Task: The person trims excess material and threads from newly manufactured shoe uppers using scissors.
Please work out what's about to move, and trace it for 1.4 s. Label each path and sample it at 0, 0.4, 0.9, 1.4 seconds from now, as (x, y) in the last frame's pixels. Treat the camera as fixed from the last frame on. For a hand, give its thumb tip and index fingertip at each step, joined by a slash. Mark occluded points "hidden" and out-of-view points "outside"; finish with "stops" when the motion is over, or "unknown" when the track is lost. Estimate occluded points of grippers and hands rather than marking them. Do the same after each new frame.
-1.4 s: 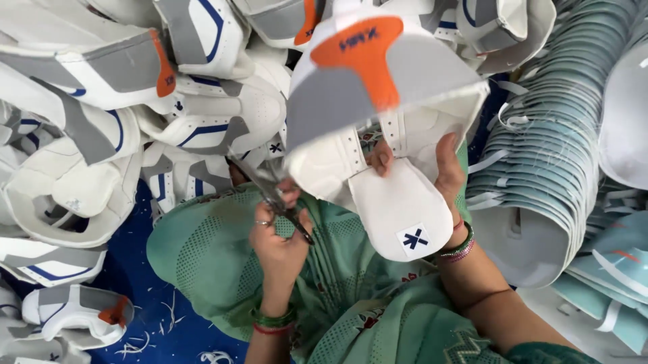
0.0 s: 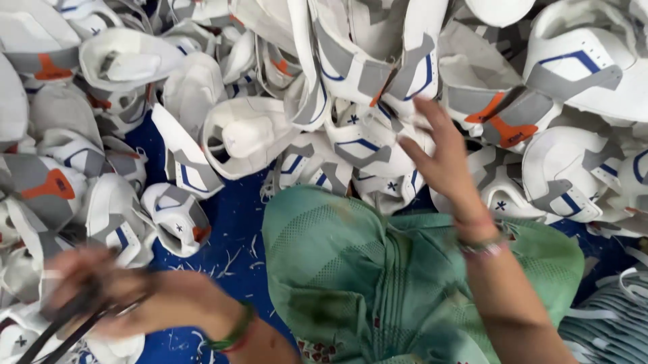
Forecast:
metal scissors with black handles: (66, 318) (365, 208) (418, 210) (404, 228)
white and grey shoe upper with blue stripe: (410, 51) (424, 99) (514, 216) (519, 215)
left hand: (117, 258)/(105, 264) (377, 248)/(377, 229) (409, 259)/(409, 237) (391, 260)/(402, 260)
right hand: (399, 140)/(414, 99) (445, 158)/(439, 150) (546, 280)/(530, 273) (555, 281)/(540, 281)

